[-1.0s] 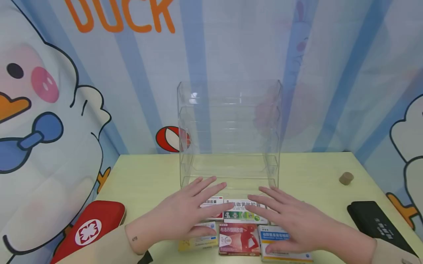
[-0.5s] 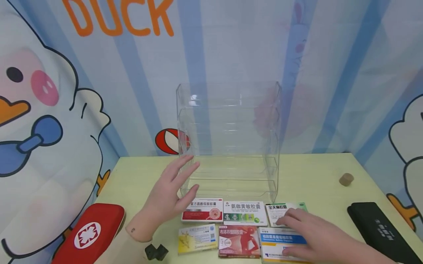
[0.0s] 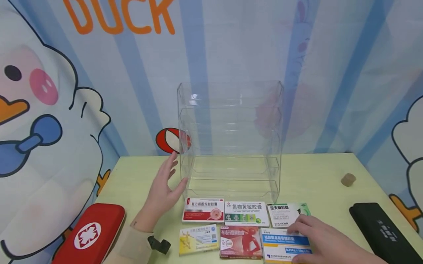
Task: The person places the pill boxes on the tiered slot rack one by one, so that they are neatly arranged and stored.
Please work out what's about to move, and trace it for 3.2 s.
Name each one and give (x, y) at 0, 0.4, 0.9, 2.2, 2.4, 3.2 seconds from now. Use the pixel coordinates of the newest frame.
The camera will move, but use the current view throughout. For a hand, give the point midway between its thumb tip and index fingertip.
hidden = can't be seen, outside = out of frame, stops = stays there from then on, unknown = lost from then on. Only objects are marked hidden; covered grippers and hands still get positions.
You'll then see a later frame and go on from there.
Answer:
blue and white pill box: (287, 246) (288, 247) (288, 247) (265, 169) (252, 154) (227, 102)
left hand: (184, 163) (185, 168) (186, 170) stops
right hand: (281, 238) (283, 239) (284, 236) (274, 167) (263, 153) (238, 103)

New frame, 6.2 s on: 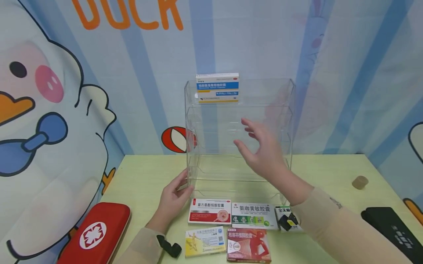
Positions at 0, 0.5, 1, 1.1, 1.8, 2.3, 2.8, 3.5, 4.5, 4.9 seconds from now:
red pill box: (249, 245) (249, 245) (249, 245) (249, 245) (249, 245) (249, 250) (251, 247) (254, 239) (258, 201) (260, 170)
right hand: (235, 130) (237, 177) (246, 213) (249, 219) (253, 234) (253, 238) (254, 237) (261, 225) (268, 195) (271, 168)

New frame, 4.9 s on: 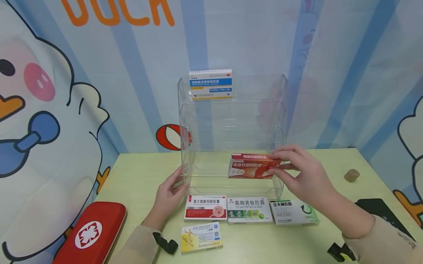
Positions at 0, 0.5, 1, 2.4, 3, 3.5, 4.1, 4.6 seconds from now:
red pill box: (254, 166) (263, 132) (268, 95) (264, 74) (261, 84) stops
right hand: (265, 163) (274, 132) (279, 97) (273, 76) (269, 81) (267, 85) (253, 115) (228, 158)

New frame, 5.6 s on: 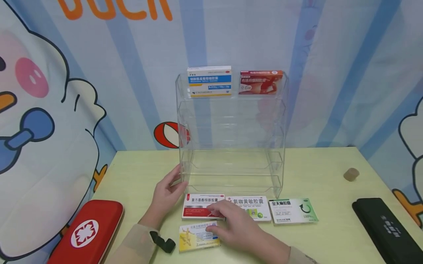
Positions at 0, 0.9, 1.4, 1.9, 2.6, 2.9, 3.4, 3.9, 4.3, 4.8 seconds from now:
yellow and white pill box: (199, 235) (199, 237) (199, 239) (199, 236) (206, 219) (210, 198) (216, 165) (216, 128) (221, 109) (216, 107)
right hand: (207, 212) (206, 228) (205, 229) (207, 223) (214, 208) (219, 191) (225, 162) (226, 128) (229, 110) (223, 109)

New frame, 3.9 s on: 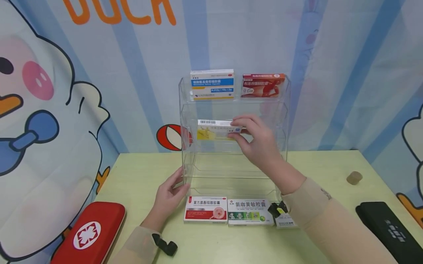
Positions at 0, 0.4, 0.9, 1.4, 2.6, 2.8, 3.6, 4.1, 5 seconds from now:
yellow and white pill box: (219, 131) (223, 111) (219, 110) (209, 114) stops
right hand: (228, 131) (231, 113) (226, 112) (219, 115) (226, 126) (230, 136) (259, 183) (275, 194) (288, 205)

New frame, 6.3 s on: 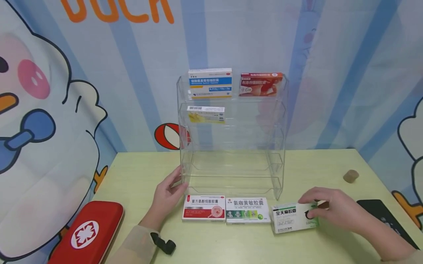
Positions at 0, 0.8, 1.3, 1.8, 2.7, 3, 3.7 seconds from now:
white pill box with green ring: (295, 218) (272, 174) (265, 129) (257, 100) (253, 108) (252, 110) (252, 111)
right hand: (294, 204) (279, 168) (275, 130) (268, 102) (258, 109) stops

